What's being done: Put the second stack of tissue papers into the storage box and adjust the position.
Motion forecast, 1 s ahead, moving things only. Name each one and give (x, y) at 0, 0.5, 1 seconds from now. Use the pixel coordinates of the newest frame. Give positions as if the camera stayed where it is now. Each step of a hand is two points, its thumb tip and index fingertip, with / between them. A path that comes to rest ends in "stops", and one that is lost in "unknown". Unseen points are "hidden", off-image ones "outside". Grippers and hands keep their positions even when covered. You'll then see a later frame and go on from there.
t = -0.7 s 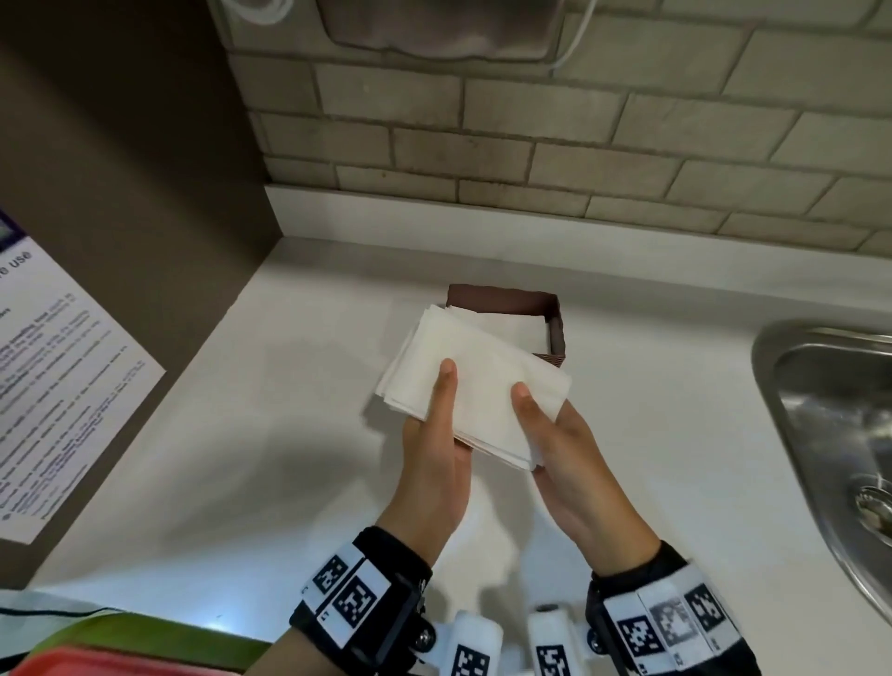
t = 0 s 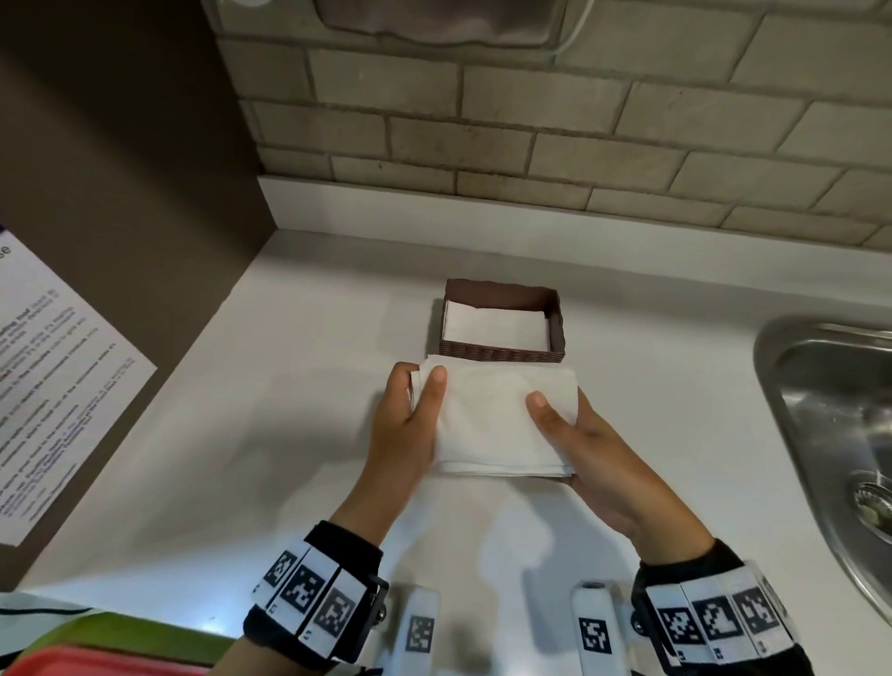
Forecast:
stack of white tissue papers: (498, 415) (511, 446) (516, 285)
left hand: (438, 364)/(439, 378) (471, 422)/(462, 422) (463, 275)/(458, 270)
right hand: (531, 389)/(523, 367) (542, 408)/(544, 408) (554, 273)/(579, 244)

